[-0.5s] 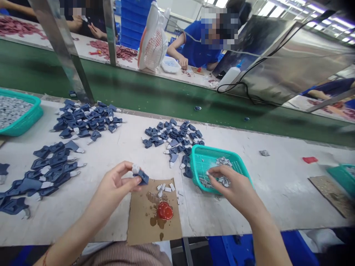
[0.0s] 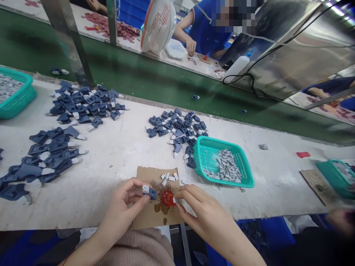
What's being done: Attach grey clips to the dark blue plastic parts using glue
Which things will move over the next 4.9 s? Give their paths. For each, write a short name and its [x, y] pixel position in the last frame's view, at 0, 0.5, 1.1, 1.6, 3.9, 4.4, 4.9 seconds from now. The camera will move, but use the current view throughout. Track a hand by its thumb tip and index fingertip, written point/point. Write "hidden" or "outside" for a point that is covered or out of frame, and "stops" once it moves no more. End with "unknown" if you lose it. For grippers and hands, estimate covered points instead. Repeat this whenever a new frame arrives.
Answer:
dark blue plastic part with white tip: [150, 193] [154, 196] [167, 200] [163, 201] [169, 68] [157, 68] [154, 67]
left hand: [150, 193]/[148, 190] [153, 198]/[151, 194] [164, 202]/[163, 199] [162, 201]/[163, 198] [149, 87]/[146, 85] [139, 79]/[136, 75] unknown
right hand: [181, 201]/[177, 205] [178, 200]/[175, 206] [181, 199]/[175, 199] [175, 201]/[167, 202] unknown

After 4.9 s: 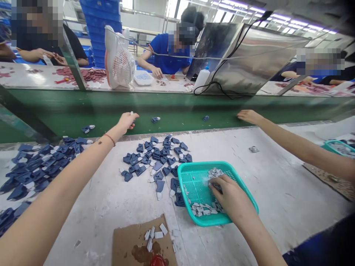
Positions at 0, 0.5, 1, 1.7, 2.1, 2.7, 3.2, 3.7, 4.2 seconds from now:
dark blue plastic part with white tip: [156, 119] [146, 120] [133, 139] [103, 173] [105, 236] outside outside outside outside
small grey clip: hidden [206, 243] [202, 248] [200, 248] [190, 256] outside outside outside outside
right hand: [210, 182]/[208, 185] [208, 244]/[204, 244] [206, 251]/[199, 245] [204, 255]/[200, 250] [195, 262]/[193, 262] outside outside outside outside

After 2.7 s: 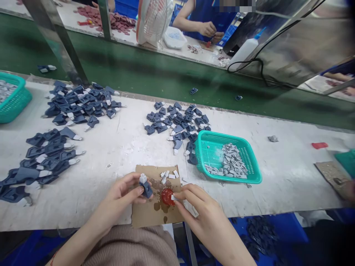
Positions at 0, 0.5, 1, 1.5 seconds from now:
dark blue plastic part with white tip: [146, 186] [153, 193] [160, 195] [158, 195]
small grey clip: [173, 197] [174, 197] [169, 197] [165, 195]
left hand: [147, 183]/[150, 181] [153, 195]/[154, 189] [162, 196]/[161, 194] [161, 195]/[159, 192]
right hand: [180, 198]/[174, 203] [180, 197]/[174, 201] [176, 196]/[170, 199] [172, 196]/[165, 197]

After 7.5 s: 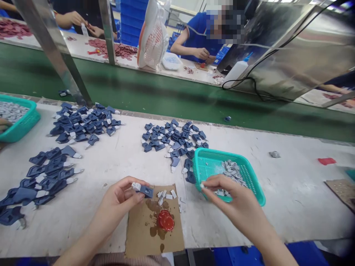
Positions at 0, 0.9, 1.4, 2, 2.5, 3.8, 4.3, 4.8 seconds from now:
dark blue plastic part with white tip: [143, 190] [133, 222] [138, 227] [131, 226] [129, 226] [157, 185] [135, 106] [153, 103]
small grey clip: [202, 185] [166, 220] [163, 222] [158, 222] [158, 223] [159, 188] hidden hidden
left hand: [147, 191]/[147, 187] [145, 218]/[147, 213] [155, 223]/[155, 218] [154, 223]/[153, 218] [157, 224]/[155, 217] [158, 182]/[161, 180] [143, 109]/[141, 106] [153, 106]/[152, 102]
right hand: [205, 187]/[204, 189] [170, 220]/[167, 230] [166, 222]/[165, 228] [159, 223]/[156, 226] [159, 207]/[148, 199] [186, 189]/[168, 182] unknown

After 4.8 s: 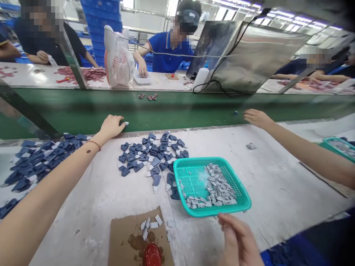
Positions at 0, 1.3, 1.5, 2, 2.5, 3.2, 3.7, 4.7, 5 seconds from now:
dark blue plastic part with white tip: [123, 123] [42, 151] [42, 151] [42, 151] [42, 151] [42, 151] [42, 151] [42, 151] hidden
dark blue plastic part with white tip: hidden [108, 181] [102, 207] outside outside outside outside outside outside
small grey clip: hidden hidden hidden [200, 241] [202, 243] [156, 265] [145, 262] outside outside
left hand: [126, 125]/[124, 121] [115, 165]/[117, 156] [112, 184]/[115, 173] [112, 243]/[116, 227] [112, 250]/[115, 238] outside/[113, 258] outside/[113, 265] outside outside
right hand: [227, 215]/[220, 209] [211, 183]/[203, 180] [220, 201]/[210, 196] [205, 250]/[200, 243] [206, 250]/[203, 242] outside [150, 265]/outside outside outside

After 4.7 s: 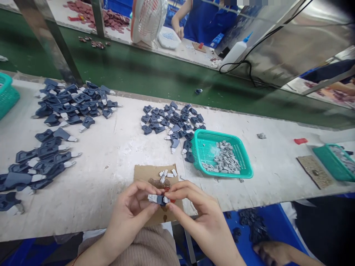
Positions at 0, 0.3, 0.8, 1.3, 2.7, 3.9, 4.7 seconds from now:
dark blue plastic part with white tip: [158, 199] [158, 200] [162, 198] [163, 197] [164, 186] hidden hidden
dark blue plastic part with white tip: [199, 91] [199, 91] [199, 91] [199, 91] [199, 91] [199, 91] [167, 41]
small grey clip: [166, 199] [165, 201] [170, 199] [170, 200] [169, 191] hidden hidden
small grey clip: hidden hidden hidden hidden hidden [239, 162] [221, 172]
left hand: [159, 198]/[156, 195] [159, 199]/[155, 196] [163, 200]/[159, 193] [164, 198]/[161, 191] [162, 181]/[164, 173] unknown
right hand: [170, 200]/[166, 201] [167, 201]/[163, 201] [173, 201]/[168, 195] [169, 201]/[171, 198] [196, 216]/[172, 183] [240, 165]/[232, 162] [222, 169]/[218, 172]

